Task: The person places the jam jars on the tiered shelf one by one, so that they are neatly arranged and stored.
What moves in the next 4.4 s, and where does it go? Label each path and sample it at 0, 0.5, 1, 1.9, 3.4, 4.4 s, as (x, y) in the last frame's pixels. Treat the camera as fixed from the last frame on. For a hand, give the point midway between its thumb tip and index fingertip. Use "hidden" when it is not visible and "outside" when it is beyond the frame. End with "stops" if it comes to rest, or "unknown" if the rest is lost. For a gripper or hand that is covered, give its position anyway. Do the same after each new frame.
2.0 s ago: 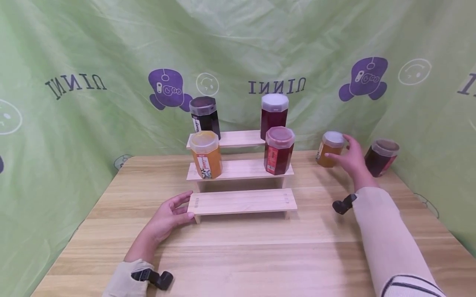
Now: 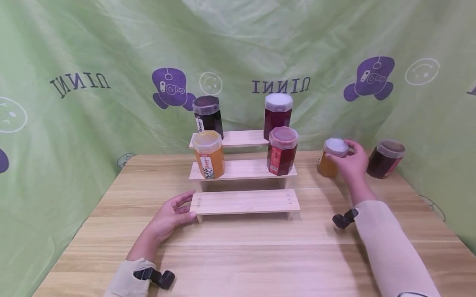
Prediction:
yellow jam jar with white lid: (332, 158) (332, 161) (330, 165) (330, 169) (326, 175) (313, 180)
right hand: (339, 147) (338, 149) (338, 154) (337, 160) (331, 166) (320, 172)

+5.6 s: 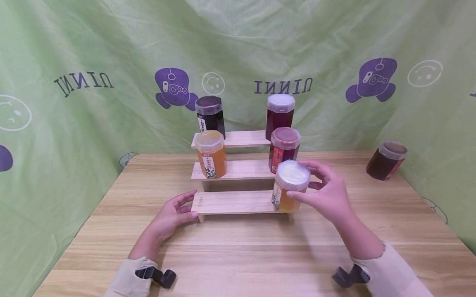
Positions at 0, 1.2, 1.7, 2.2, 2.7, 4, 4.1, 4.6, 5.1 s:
yellow jam jar with white lid: (290, 186) (263, 188) (249, 189) (239, 190) (227, 192) (214, 190) stops
right hand: (295, 178) (265, 181) (251, 181) (239, 180) (226, 183) (212, 182) (212, 182) (222, 183) (237, 187)

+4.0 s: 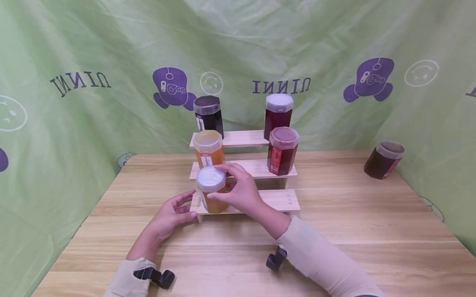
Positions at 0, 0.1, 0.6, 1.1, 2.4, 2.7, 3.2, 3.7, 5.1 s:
right hand: (211, 182) (211, 182) (221, 183) (236, 187) (270, 186) (280, 184) (297, 174) (312, 169) (360, 164)

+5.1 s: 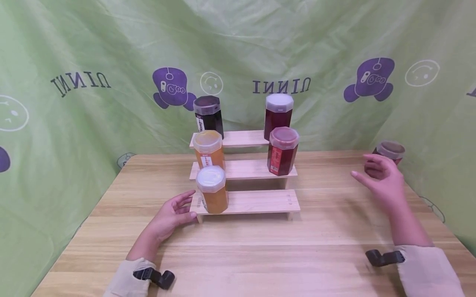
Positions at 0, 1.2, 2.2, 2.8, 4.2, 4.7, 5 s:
dark brown jam jar: (385, 159) (385, 159) (385, 160) (385, 161) (375, 168) (369, 173) (362, 174)
right hand: (360, 164) (393, 155) (397, 151) (394, 150) (383, 156) (377, 159) (371, 161)

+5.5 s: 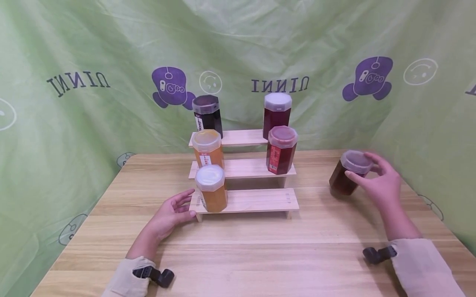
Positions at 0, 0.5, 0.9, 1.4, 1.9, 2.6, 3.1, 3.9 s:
dark brown jam jar: (350, 173) (338, 174) (330, 176) (320, 177) (310, 181) (295, 185) (290, 185) (287, 185)
right hand: (359, 161) (345, 164) (337, 166) (328, 169) (318, 172) (300, 177) (294, 177) (298, 180)

